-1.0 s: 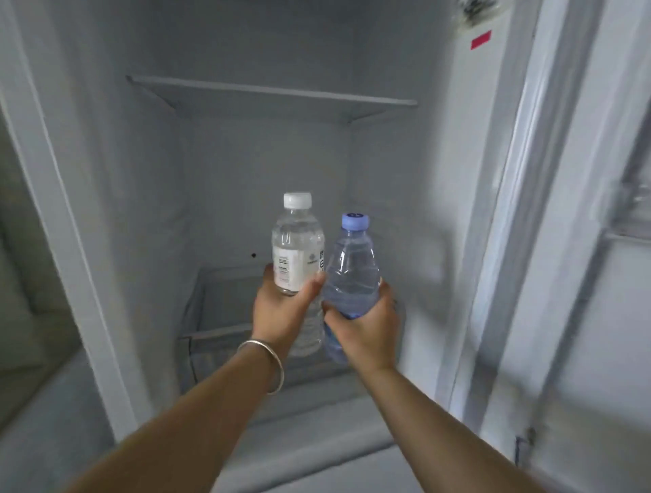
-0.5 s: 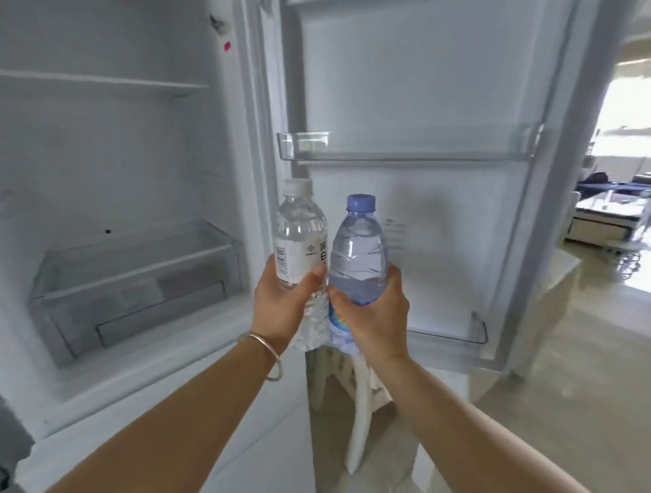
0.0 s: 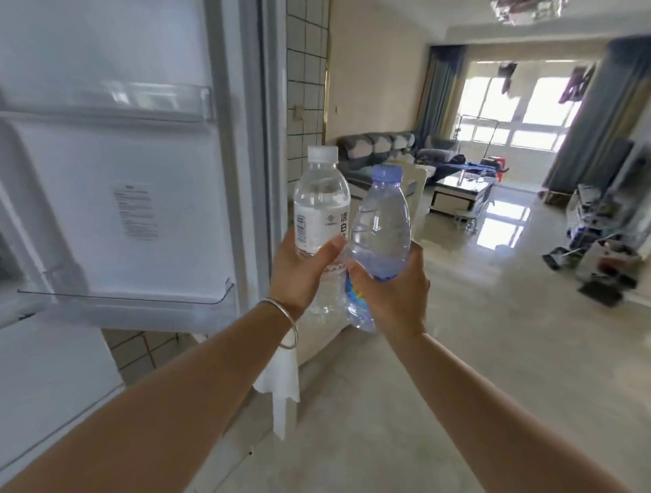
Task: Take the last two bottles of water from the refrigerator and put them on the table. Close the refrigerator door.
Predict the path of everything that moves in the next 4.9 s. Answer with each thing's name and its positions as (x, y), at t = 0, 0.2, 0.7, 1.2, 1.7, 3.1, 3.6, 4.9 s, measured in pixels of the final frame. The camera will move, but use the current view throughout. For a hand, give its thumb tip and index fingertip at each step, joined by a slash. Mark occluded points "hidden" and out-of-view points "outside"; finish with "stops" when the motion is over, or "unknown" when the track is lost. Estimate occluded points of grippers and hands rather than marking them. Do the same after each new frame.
clear water bottle with white cap: (321, 230) (376, 234) (380, 195) (320, 196) (258, 218) (215, 246) stops
blue-tinted water bottle with blue cap: (378, 247) (422, 246) (408, 204) (340, 198) (276, 217) (236, 242) stops
white refrigerator door: (132, 163) (132, 163) (132, 163) hidden hidden hidden hidden (168, 163)
left hand: (340, 240)/(330, 226) (397, 238)/(378, 231) (394, 196)/(380, 196) (332, 195)/(320, 198) (273, 218)/(260, 223) (229, 241)/(214, 250) (241, 253)/(224, 251) (277, 232)/(261, 237)
right hand: (346, 260)/(382, 240) (396, 252)/(429, 239) (395, 208)/(413, 201) (332, 204)/(342, 199) (273, 223)/(273, 221) (233, 251)/(234, 243) (257, 243)/(255, 236) (286, 245)/(256, 228)

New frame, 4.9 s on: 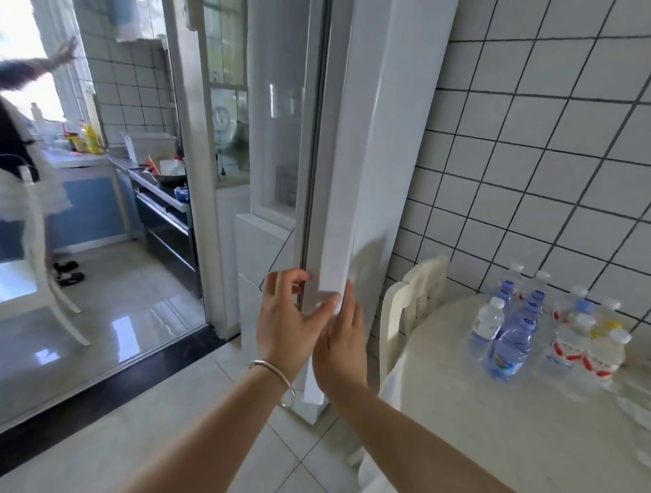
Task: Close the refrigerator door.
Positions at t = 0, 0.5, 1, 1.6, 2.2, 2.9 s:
white refrigerator door: (341, 173) (261, 143) (252, 110) (280, 121) (288, 120) (293, 116)
left hand: (338, 295)/(309, 276) (182, 227)/(168, 227) (157, 181)/(162, 187) (202, 161)/(203, 168) (227, 159)/(235, 167) (236, 154)/(245, 166)
right hand: (319, 311)/(343, 275) (233, 251)/(259, 225) (252, 187)/(278, 150) (268, 177)/(282, 149) (275, 171)/(289, 149) (279, 168)/(296, 152)

